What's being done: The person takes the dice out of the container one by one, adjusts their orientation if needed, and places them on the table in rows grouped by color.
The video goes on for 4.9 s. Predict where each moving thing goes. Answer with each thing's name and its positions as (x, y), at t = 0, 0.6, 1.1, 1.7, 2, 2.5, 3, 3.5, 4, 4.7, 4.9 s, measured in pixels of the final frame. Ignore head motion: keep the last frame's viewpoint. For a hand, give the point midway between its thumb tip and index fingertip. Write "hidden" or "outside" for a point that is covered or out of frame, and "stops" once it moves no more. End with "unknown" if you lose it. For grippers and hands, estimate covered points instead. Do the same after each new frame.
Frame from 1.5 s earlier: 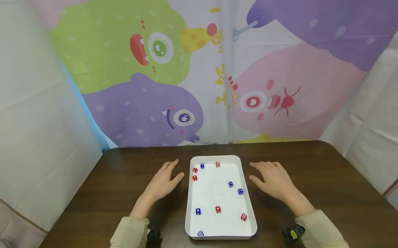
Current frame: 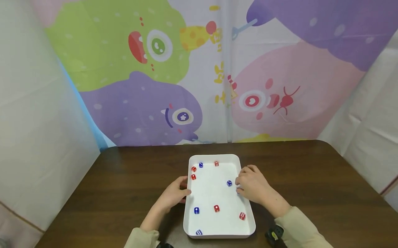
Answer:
blue die: (238, 190) (237, 190) (236, 186) (244, 171) (246, 170) (251, 169) (257, 166) (262, 164) (264, 164) stops
right hand: (233, 185) (233, 187) (230, 184) (236, 169) (239, 168) (244, 167) (251, 164) (256, 163) (258, 163) stops

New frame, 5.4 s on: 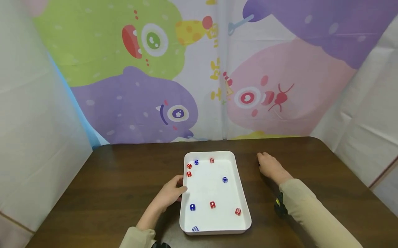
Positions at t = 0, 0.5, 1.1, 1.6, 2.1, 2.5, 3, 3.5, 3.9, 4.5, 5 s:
blue die: (225, 180) (225, 180) (225, 180) (225, 180) (224, 179) (225, 180) (225, 179) (232, 168) (243, 161) (259, 161) (262, 166)
right hand: (255, 160) (250, 160) (229, 161) (221, 172) (220, 177) (219, 178) (219, 177) (226, 167) (236, 159) (251, 160) (256, 165)

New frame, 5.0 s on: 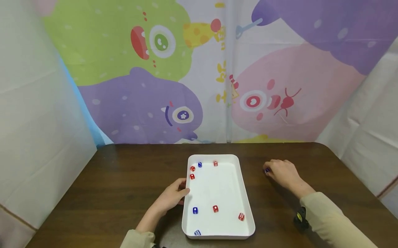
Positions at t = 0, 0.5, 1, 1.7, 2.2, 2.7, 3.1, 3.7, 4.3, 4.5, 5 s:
red die: (241, 216) (241, 216) (241, 216) (241, 216) (241, 216) (244, 221) (243, 215) (241, 203) (246, 185) (254, 181) (272, 171)
right hand: (260, 169) (261, 172) (260, 169) (237, 173) (233, 195) (235, 210) (239, 212) (238, 203) (242, 184) (248, 181) (264, 169)

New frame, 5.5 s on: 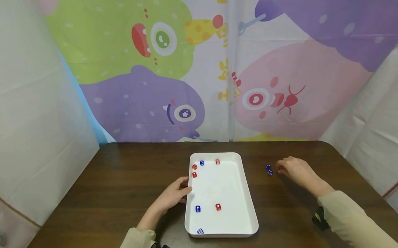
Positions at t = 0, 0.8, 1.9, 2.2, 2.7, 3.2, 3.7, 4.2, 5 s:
red die: (218, 207) (218, 207) (218, 207) (218, 207) (218, 207) (218, 207) (218, 207) (218, 207) (225, 212)
right hand: (272, 168) (271, 165) (271, 157) (265, 160) (246, 167) (227, 179) (216, 194) (216, 202) (223, 207)

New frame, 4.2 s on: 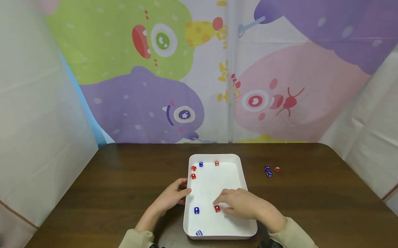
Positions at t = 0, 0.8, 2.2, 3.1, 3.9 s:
red die: (217, 209) (224, 214) (243, 185) (262, 173) (276, 169)
right hand: (215, 203) (222, 209) (239, 182) (256, 171) (270, 166)

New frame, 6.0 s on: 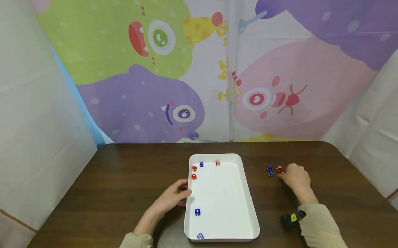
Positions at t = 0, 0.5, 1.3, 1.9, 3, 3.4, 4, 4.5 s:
blue die: (200, 236) (200, 236) (200, 236) (200, 236) (200, 236) (201, 233) (202, 228) (202, 225)
right hand: (275, 175) (274, 177) (246, 173) (229, 186) (195, 219) (187, 230) (194, 232) (198, 223)

